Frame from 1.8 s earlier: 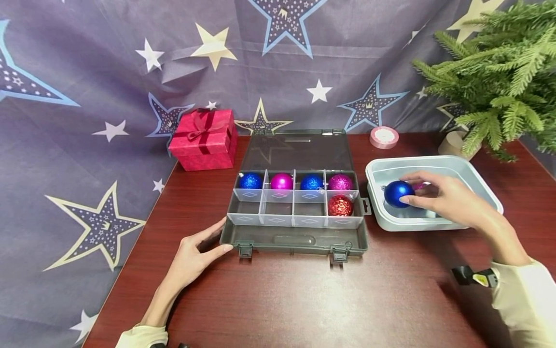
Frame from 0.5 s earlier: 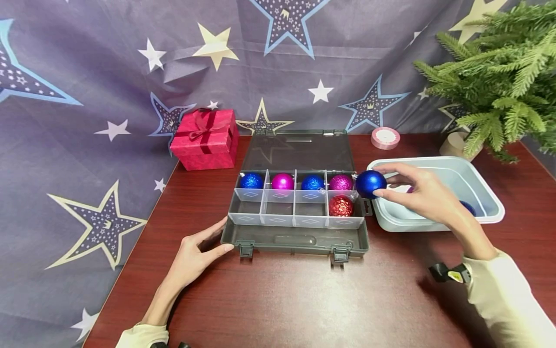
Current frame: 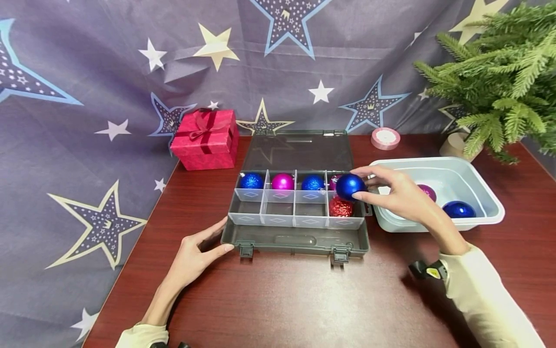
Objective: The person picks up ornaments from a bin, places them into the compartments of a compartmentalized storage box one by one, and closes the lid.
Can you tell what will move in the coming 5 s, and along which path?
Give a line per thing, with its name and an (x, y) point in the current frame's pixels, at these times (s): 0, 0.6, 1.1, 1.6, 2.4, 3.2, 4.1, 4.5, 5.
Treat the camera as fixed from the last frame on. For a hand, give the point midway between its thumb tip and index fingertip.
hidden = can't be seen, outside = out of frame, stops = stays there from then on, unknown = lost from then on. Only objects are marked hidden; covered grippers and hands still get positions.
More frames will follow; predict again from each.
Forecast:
matte blue ball ornament: (350, 188) (328, 191) (318, 195) (308, 207) stops
magenta glitter ball ornament: (426, 193) (426, 193) (426, 193) (426, 193) (426, 193) (426, 193) (419, 196) (415, 197) (411, 190)
right hand: (347, 186) (326, 189) (314, 193) (314, 193) (355, 189) (413, 187) (412, 194) (406, 192) (405, 188)

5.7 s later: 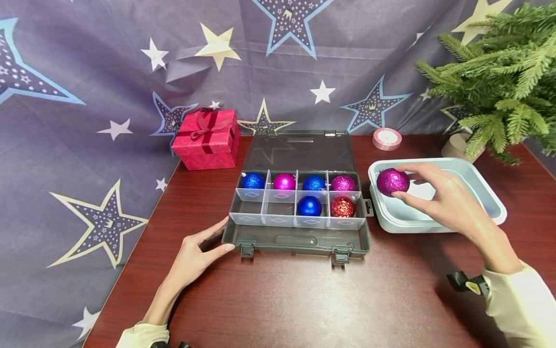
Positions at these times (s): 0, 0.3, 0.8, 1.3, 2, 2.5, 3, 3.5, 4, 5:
magenta glitter ball ornament: (393, 183) (379, 182) (352, 185) (328, 188) (297, 191) (291, 192) (278, 205) stops
right hand: (391, 184) (376, 183) (348, 186) (323, 188) (291, 191) (283, 194) (278, 193) (291, 191) (329, 188) (425, 188)

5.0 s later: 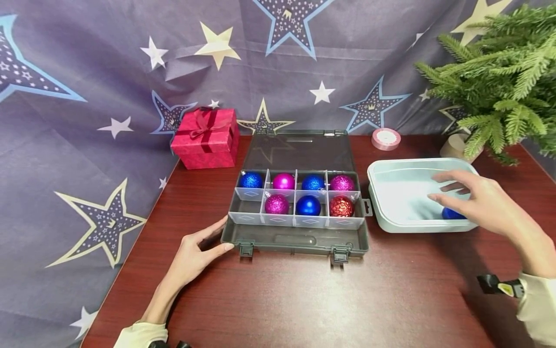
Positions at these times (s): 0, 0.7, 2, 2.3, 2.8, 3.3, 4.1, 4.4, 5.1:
glossy dark blue ball ornament: (453, 213) (453, 213) (439, 208) (430, 201) (417, 188) (398, 184) (362, 180) (344, 181) (310, 184)
right hand: (423, 188) (444, 196) (431, 205) (421, 195) (413, 186) (395, 182) (358, 177) (340, 179) (306, 183)

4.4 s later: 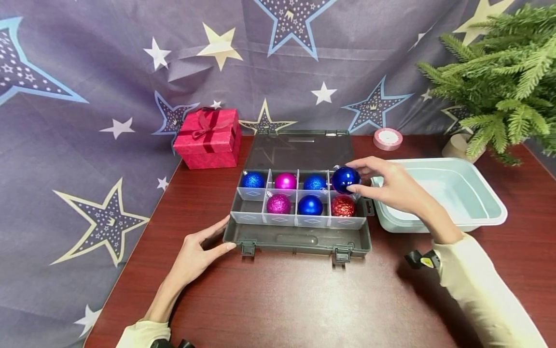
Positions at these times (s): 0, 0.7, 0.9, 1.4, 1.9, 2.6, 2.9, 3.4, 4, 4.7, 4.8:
glossy dark blue ball ornament: (346, 181) (312, 184) (302, 186) (290, 187) (274, 189) (254, 192) (251, 193) (251, 204) stops
left hand: (227, 230) (228, 230) (228, 230) (228, 229) (228, 229) (228, 230) (228, 230) (228, 229) (228, 229) (223, 194) (223, 182)
right hand: (342, 178) (308, 182) (298, 183) (286, 185) (269, 185) (248, 190) (244, 190) (254, 186) (291, 168) (340, 138) (343, 134)

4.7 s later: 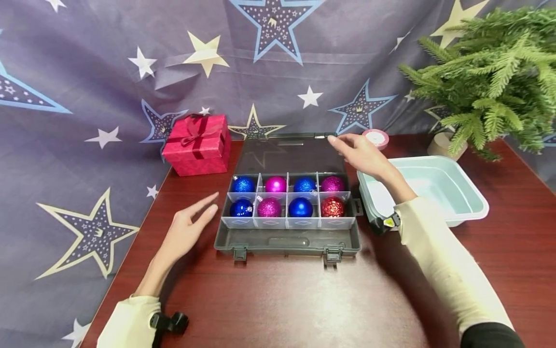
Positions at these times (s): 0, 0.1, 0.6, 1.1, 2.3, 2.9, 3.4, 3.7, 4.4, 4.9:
translucent gray storage box lid: (290, 154) (290, 154) (290, 154) (290, 154) (291, 154) (291, 148) (290, 140) (289, 134) (286, 134) (285, 142)
left hand: (213, 200) (212, 188) (217, 147) unknown
right hand: (326, 140) (329, 136) (332, 130) (328, 134) (325, 136) (328, 131) (336, 125) (341, 120) (350, 124) (353, 138)

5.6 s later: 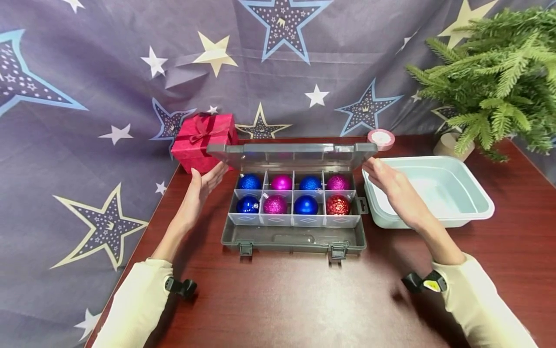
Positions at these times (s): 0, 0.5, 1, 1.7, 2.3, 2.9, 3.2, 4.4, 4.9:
translucent gray storage box lid: (293, 157) (292, 175) (293, 187) (295, 197) (295, 204) stops
left hand: (208, 164) (208, 181) (213, 190) (220, 211) (224, 221) (226, 223) (226, 223) (228, 228) (230, 228)
right hand: (361, 158) (359, 178) (358, 191) (357, 211) (352, 225) (352, 230) (351, 231) (346, 238) (346, 235)

